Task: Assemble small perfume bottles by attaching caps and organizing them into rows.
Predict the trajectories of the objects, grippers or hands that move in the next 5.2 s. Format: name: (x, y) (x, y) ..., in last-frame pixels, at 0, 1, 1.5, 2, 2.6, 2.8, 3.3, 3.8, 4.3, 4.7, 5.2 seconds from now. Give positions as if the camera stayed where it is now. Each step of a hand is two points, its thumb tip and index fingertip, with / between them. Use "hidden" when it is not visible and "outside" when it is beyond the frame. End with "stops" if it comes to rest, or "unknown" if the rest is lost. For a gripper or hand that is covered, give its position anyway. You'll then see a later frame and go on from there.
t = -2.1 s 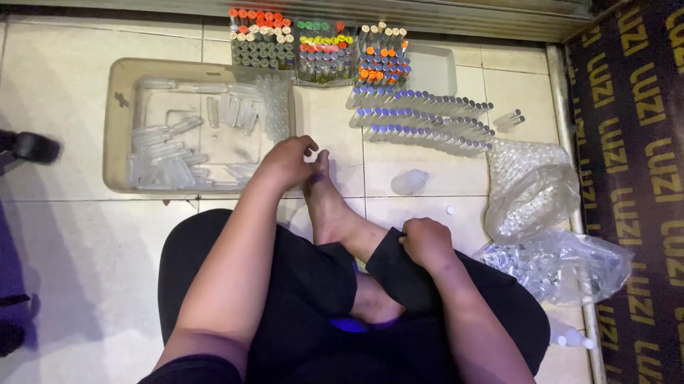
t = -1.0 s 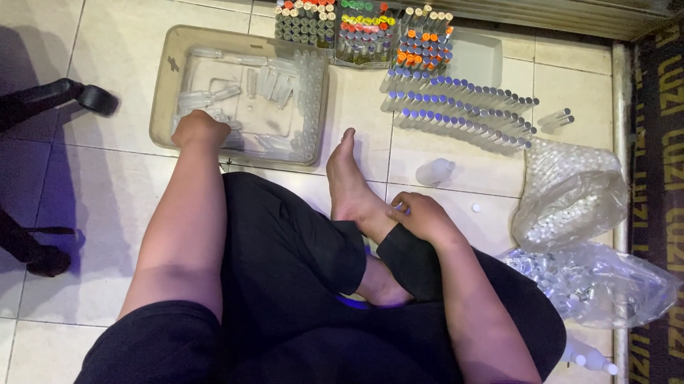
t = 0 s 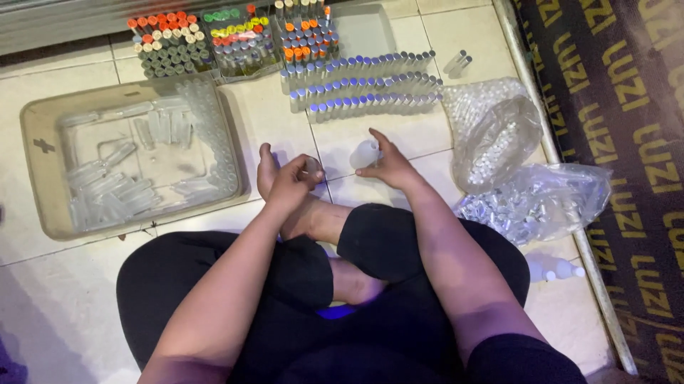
translucent plastic squeeze bottle: (364, 155) (344, 154) (344, 152) (346, 150) stops
left hand: (321, 174)/(317, 170) (329, 166)/(324, 171) stops
right hand: (353, 173)/(369, 130) (338, 167)/(337, 134) (346, 164)/(337, 131) (352, 159)/(338, 130) (352, 154)/(337, 129) (354, 154)/(336, 129) stops

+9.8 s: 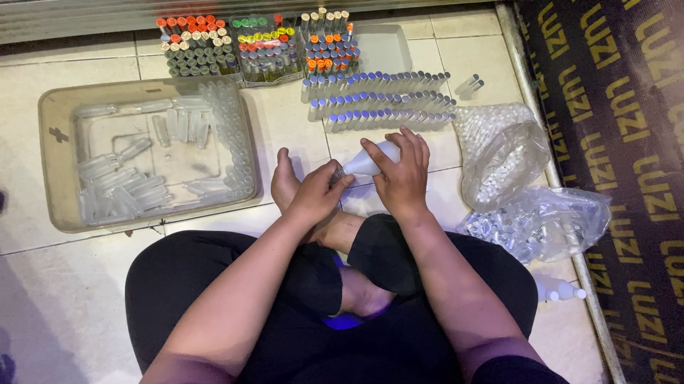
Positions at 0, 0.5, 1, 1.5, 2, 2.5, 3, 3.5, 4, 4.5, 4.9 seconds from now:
left hand: (352, 180)/(337, 183) (353, 181)/(339, 183) (354, 177)/(340, 182) (354, 177)/(338, 183) (353, 177)/(339, 183) (353, 177)/(339, 182) (353, 177)/(339, 182) (353, 177)/(340, 181) (353, 176)/(339, 180) (348, 173)/(340, 172) (334, 171)/(335, 171)
right hand: (378, 163)/(362, 142) (380, 163)/(362, 142) (381, 164)/(362, 143) (381, 164)/(362, 142) (380, 164)/(362, 143) (381, 164)/(363, 142) (379, 162)/(362, 142) (379, 161)/(363, 142) (378, 162)/(363, 141) (357, 177)/(367, 149) (366, 173)/(377, 151)

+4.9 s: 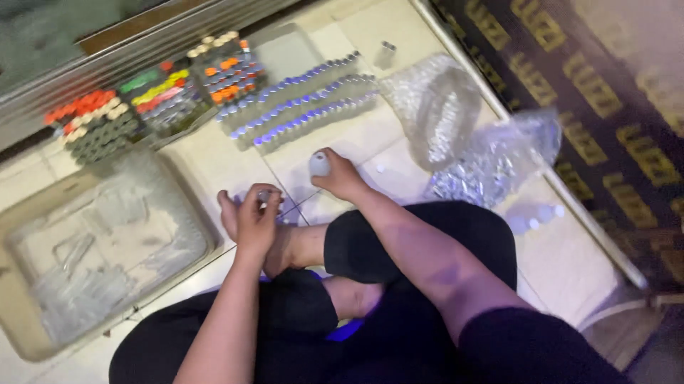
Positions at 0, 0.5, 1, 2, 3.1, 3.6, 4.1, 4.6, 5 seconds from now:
clear glass perfume vial: (267, 198) (277, 208) (284, 213) (281, 207) (304, 211) (307, 217) (309, 221) (311, 219) (315, 219)
small white roller plug: hidden hidden hidden (431, 129) (302, 205) (304, 212) (307, 215) (311, 214) (315, 211)
left hand: (274, 193)/(276, 193) (290, 199)/(293, 194) (291, 207)/(293, 208) (288, 199)/(290, 197) (315, 209)/(315, 206) (314, 215)/(314, 214) (313, 217)/(313, 216) (318, 216)/(317, 217) (320, 216)/(317, 218)
right hand: (312, 180)/(315, 154) (329, 188)/(333, 155) (454, 145)/(446, 139) (432, 127)/(427, 127) (305, 207)/(304, 202) (304, 212)/(315, 212) (304, 215)/(318, 214) (310, 215)/(319, 212) (316, 210)/(319, 210)

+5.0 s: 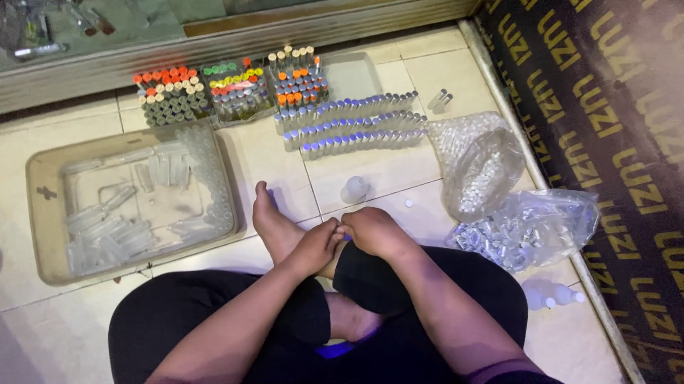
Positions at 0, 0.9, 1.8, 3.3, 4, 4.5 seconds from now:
clear glass perfume vial: (338, 236) (337, 239) (313, 226) (317, 243) (322, 243) (325, 242)
small white roller plug: (341, 228) (340, 232) (318, 219) (327, 236) hidden hidden
silver metal cap: hidden hidden hidden (560, 226) (342, 237) (344, 237)
left hand: (344, 235)/(340, 235) (345, 237)/(341, 237) (320, 229)/(326, 228) (328, 245)/(322, 232) (338, 247)/(334, 233) (339, 245)/(336, 233)
right hand: (343, 228)/(345, 229) (341, 232)/(348, 239) (452, 265)/(454, 249) (535, 215)/(548, 223) (348, 241)/(345, 225) (358, 217)/(345, 229)

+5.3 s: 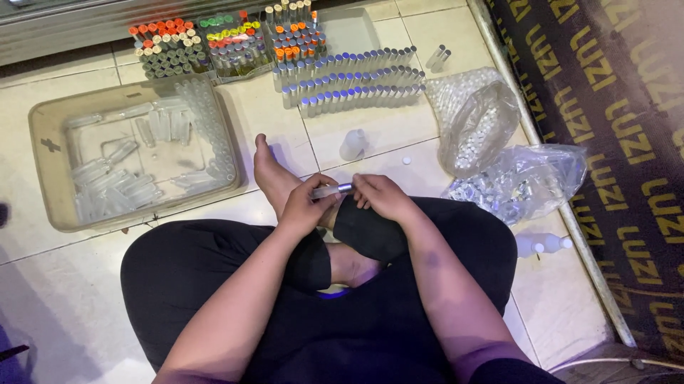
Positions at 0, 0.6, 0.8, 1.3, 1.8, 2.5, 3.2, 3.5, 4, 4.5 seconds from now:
clear glass perfume vial: (327, 191) (327, 191) (326, 192) (327, 193) (325, 194) (337, 192) (344, 213) (376, 190) (329, 213) (336, 216)
silver metal cap: (345, 188) (344, 188) (343, 188) (342, 190) (342, 191) (352, 190) (363, 205) (393, 186) (338, 215) (346, 219)
left hand: (341, 194)/(339, 182) (341, 194)/(338, 183) (340, 194)/(338, 184) (342, 198)/(339, 188) (341, 199)/(339, 190) (351, 216)/(331, 188) (287, 172)/(332, 169) (254, 166)/(270, 142) (270, 135)/(295, 146) (307, 154)/(274, 145)
right hand: (354, 177)/(349, 187) (352, 180)/(347, 189) (349, 184)/(345, 189) (345, 188)/(343, 193) (343, 190)/(341, 192) (335, 190)/(336, 194) (352, 210)/(347, 206) (361, 197)/(363, 197) (315, 219)/(322, 216) (317, 216)/(321, 214)

